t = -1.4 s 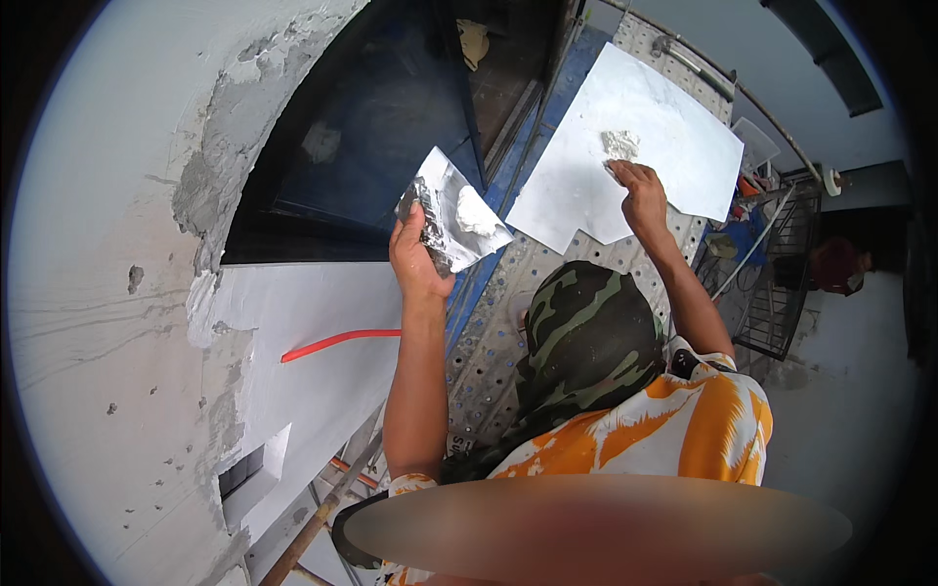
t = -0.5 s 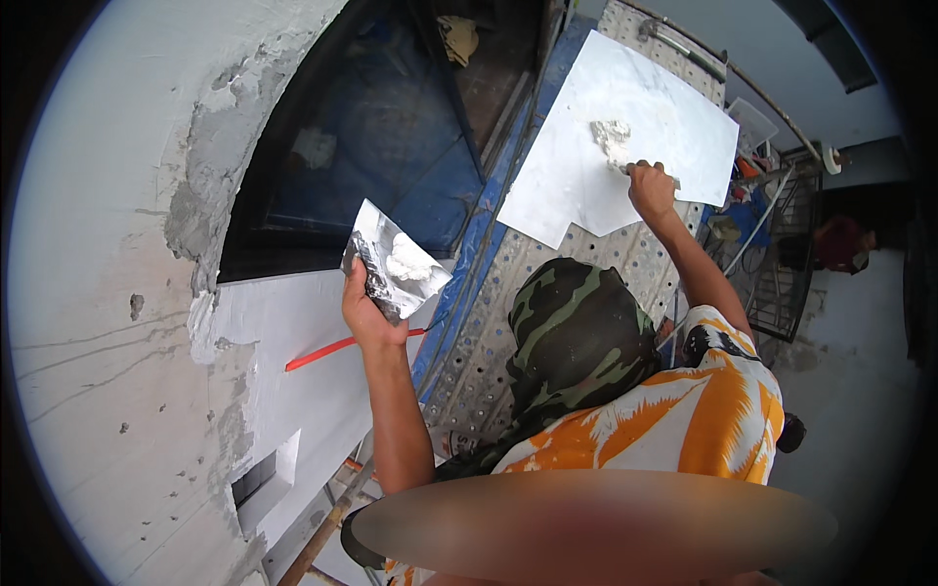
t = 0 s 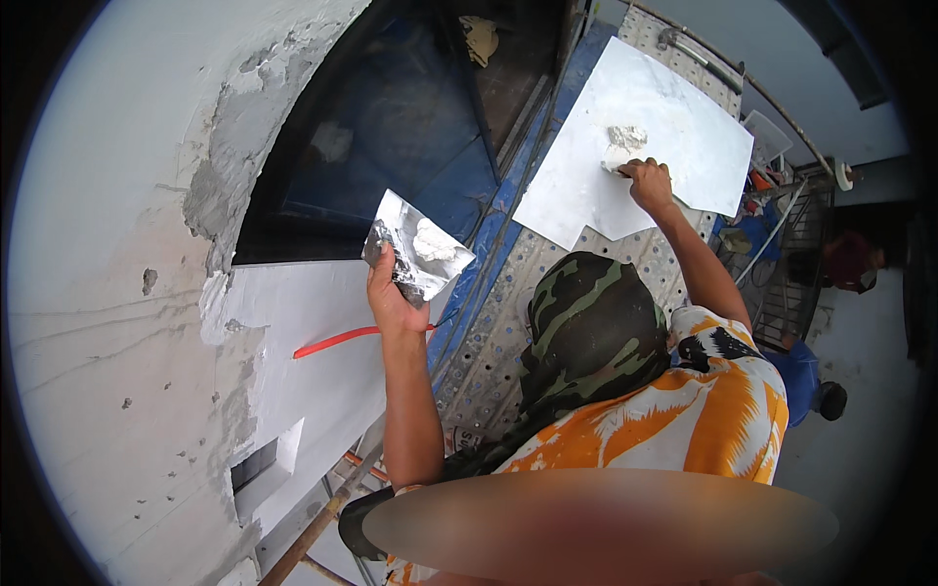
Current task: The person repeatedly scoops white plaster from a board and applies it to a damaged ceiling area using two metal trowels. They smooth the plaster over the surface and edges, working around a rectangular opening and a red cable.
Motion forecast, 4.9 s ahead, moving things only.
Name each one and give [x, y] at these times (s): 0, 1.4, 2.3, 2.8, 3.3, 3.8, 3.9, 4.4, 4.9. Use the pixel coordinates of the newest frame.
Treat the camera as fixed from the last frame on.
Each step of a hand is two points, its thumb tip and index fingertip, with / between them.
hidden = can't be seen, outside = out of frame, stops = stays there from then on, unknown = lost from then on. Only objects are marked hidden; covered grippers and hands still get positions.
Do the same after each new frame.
wide metal plastering trowel: [419, 248] [360, 258] [295, 288] [247, 424] [277, 482] [286, 492] [283, 490] [287, 497] [290, 486]
metal plastering trowel with dark grip: [624, 167] [415, 238] [408, 266] outside [281, 85] [276, 104] [299, 74] [354, 20] [306, 22]
left hand: [383, 244]/[388, 228] [332, 262]/[329, 248] [271, 308]/[265, 288] [216, 438]/[213, 406] [248, 501]/[237, 475] [261, 507]/[256, 488] [259, 507]/[252, 487] [261, 511]/[255, 491] [264, 495]/[258, 478]
right hand: [640, 176]/[625, 171] [437, 238]/[406, 257] [420, 257]/[388, 241] outside [301, 122]/[292, 86] [301, 125]/[282, 97] [314, 96]/[296, 66] [351, 63]/[343, 28] [316, 66]/[301, 26]

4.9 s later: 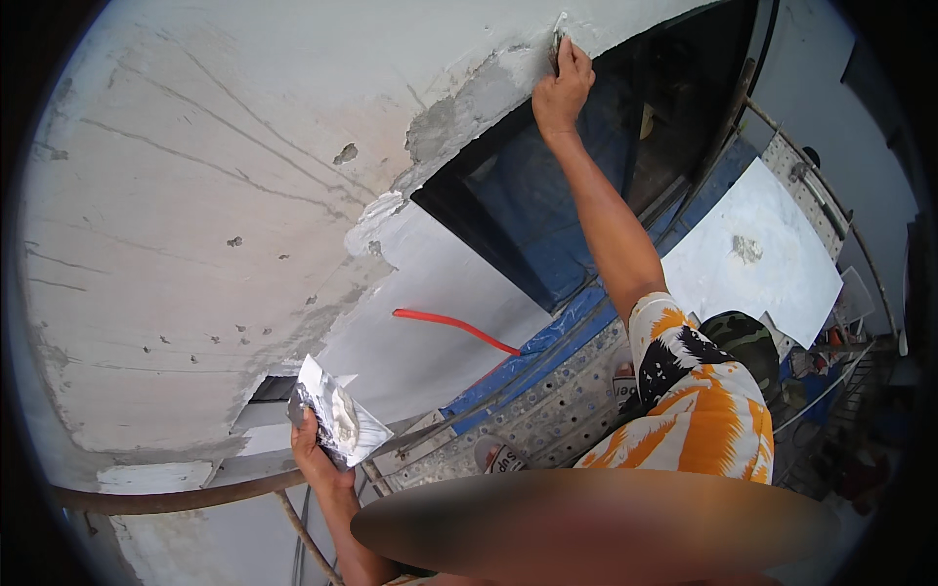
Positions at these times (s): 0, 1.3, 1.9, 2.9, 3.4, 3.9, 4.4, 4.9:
wide metal plastering trowel: [337, 415] [319, 359] [347, 366] [314, 376] [301, 380] [299, 381] [308, 385] [313, 388]
metal plastering trowel with dark grip: [558, 44] [398, 304] [393, 350] [584, 76] [500, 114] [548, 102] [470, 113] [560, 49]
left hand: [306, 408]/[307, 392] [291, 359]/[305, 341] [319, 358]/[326, 345] unknown
right hand: [552, 82]/[554, 45] [430, 300]/[380, 324] [423, 341]/[396, 359] [583, 101]/[586, 70] [507, 141]/[504, 105] [549, 128]/[550, 97] [475, 152]/[470, 114] [558, 77]/[560, 41]

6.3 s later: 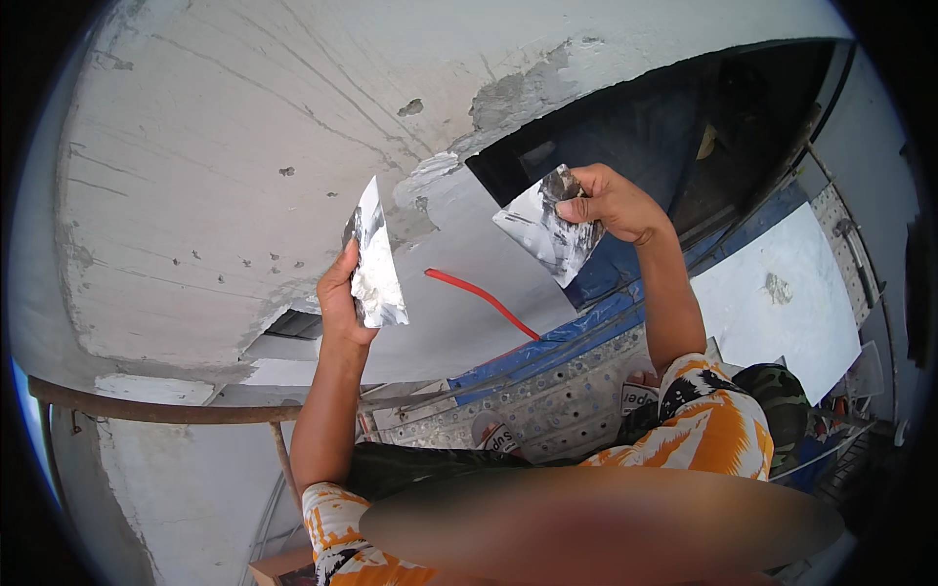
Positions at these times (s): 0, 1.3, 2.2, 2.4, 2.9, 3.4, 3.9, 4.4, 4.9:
wide metal plastering trowel: [374, 259] [375, 326] [360, 272] [359, 274] [344, 293] [351, 298] [356, 300] [354, 311] [356, 310]
metal plastering trowel with dark grip: [553, 223] [618, 111] [444, 283] [440, 293] [681, 124] [681, 87] [637, 94] [665, 63] [638, 95]
left hand: [346, 240]/[364, 235] [347, 306]/[361, 298] [335, 261]/[341, 251] [337, 264]/[342, 255] [318, 283]/[328, 269] [323, 285]/[334, 271] [329, 286]/[341, 270] [325, 300]/[336, 283] [329, 298]/[341, 284]
right hand: [562, 214]/[546, 203] [622, 115]/[631, 103] [480, 296]/[447, 294] [458, 313]/[428, 314] [681, 126]/[692, 119] [681, 87]/[687, 82] [642, 95]/[639, 88] [660, 73]/[669, 57] [639, 106]/[643, 91]

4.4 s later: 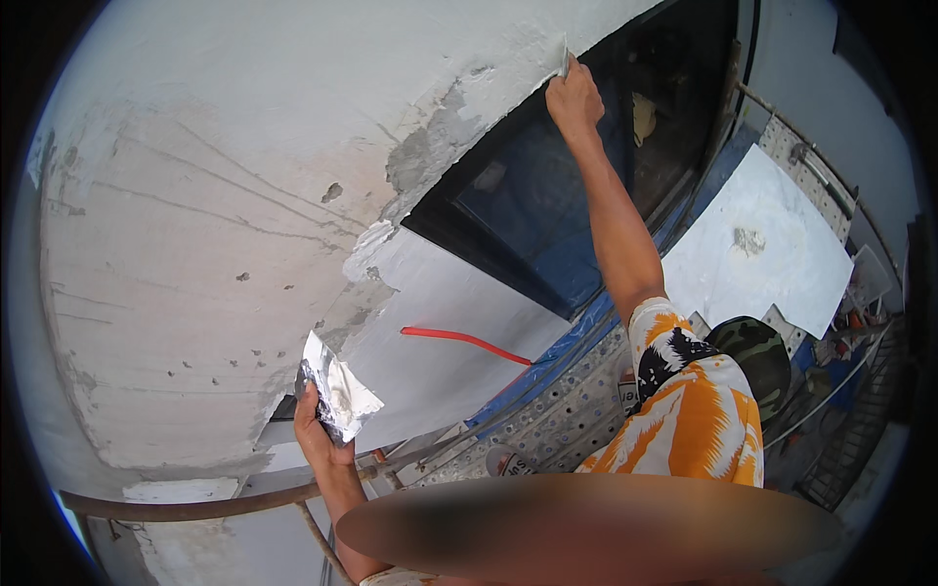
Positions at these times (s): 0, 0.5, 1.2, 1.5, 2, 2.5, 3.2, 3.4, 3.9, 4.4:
wide metal plastering trowel: [337, 388] [339, 387] [344, 393] [350, 380] [314, 373] [327, 382] [330, 388] [341, 381] [320, 374] [329, 376]
metal plastering trowel with dark grip: [566, 63] [545, 106] [580, 43] [462, 123] [440, 261] [614, 79] [553, 119] [515, 154] [515, 139] [552, 63]
left hand: [308, 384]/[315, 366] [311, 382]/[320, 366] [317, 388]/[324, 369] [326, 378]/[334, 362] [306, 371]/[312, 345] [307, 376]/[315, 375] [310, 385]/[320, 380] [323, 376]/[331, 369] [316, 373]/[315, 351] [323, 377]/[326, 364]
right hand: [563, 75]/[568, 55] [548, 117]/[550, 99] [573, 67]/[579, 39] [468, 165]/[465, 123] [471, 268]/[451, 254] [604, 86]/[614, 79] [550, 130]/[554, 120] [519, 171]/[512, 168] [530, 167]/[518, 137] [549, 85]/[558, 57]

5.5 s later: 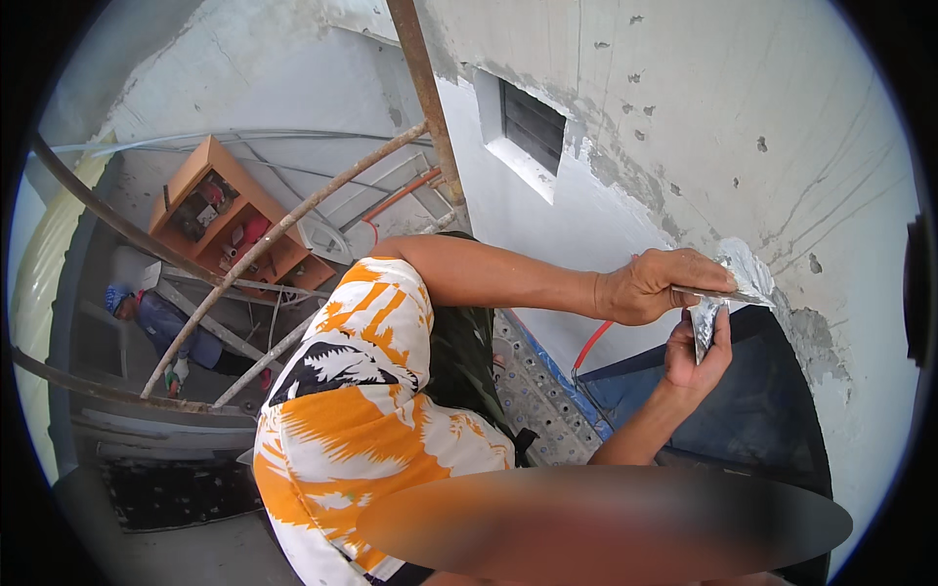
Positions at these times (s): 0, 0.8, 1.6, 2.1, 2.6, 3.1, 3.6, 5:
wide metal plastering trowel: [725, 294] [623, 205] [641, 193] [612, 170] [607, 170] [614, 177] [615, 182] [597, 193]
metal plastering trowel with dark grip: [708, 325] [681, 292] [667, 309] [839, 410] [819, 350] [810, 292] [812, 355] [842, 328]
left hand: [700, 307]/[731, 285] [627, 177]/[638, 184] [638, 159]/[644, 163] [614, 131]/[624, 136] [609, 133]/[622, 140] [613, 139]/[626, 148] [615, 144]/[628, 148] [596, 157]/[615, 166]
right hand: [724, 312]/[716, 299] [681, 323]/[686, 286] [676, 323]/[674, 300] [828, 404]/[841, 415] [795, 345]/[825, 353] [782, 307]/[813, 300] [803, 375]/[829, 356] [816, 327]/[848, 324]

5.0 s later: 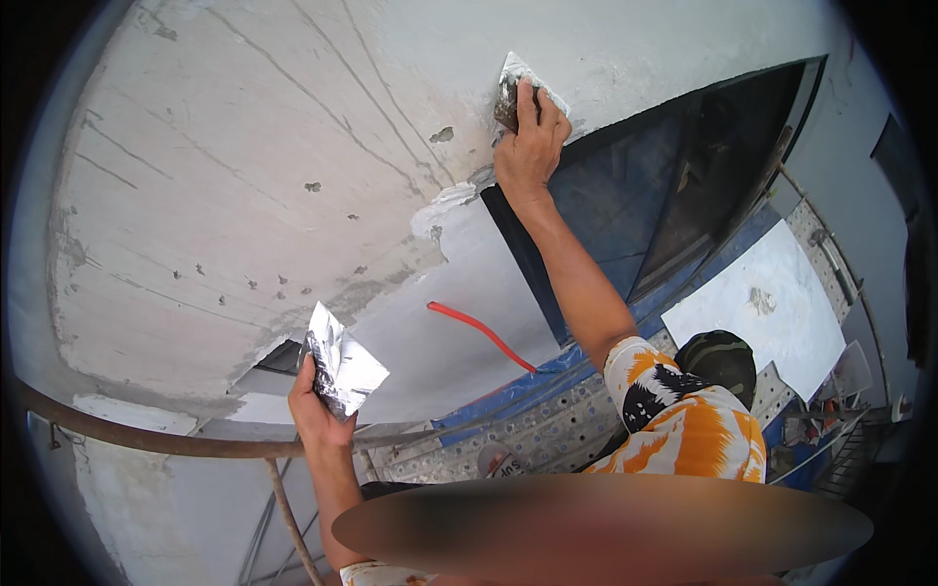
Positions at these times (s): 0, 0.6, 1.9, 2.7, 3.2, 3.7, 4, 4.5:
wide metal plastering trowel: [342, 363] [355, 348] [381, 321] [382, 322] [380, 322] [405, 330] [368, 318] [352, 316]
metal plastering trowel with dark grip: [525, 92] [562, 127] [582, 97] [414, 301] [445, 302] [469, 259] [392, 354] [404, 304]
left hand: [308, 357]/[322, 338] [316, 341]/[333, 322] [342, 319]/[356, 297] [350, 314]/[364, 302] [380, 347]/[371, 312] [394, 348]/[396, 322] [347, 329]/[367, 316] [320, 312]/[329, 300]
right hand: [519, 128]/[521, 85] [577, 141]/[560, 109] [558, 108]/[578, 86] [447, 293]/[391, 298] [450, 278]/[434, 278] [474, 236]/[448, 237] [416, 361]/[373, 361] [443, 298]/[400, 312]

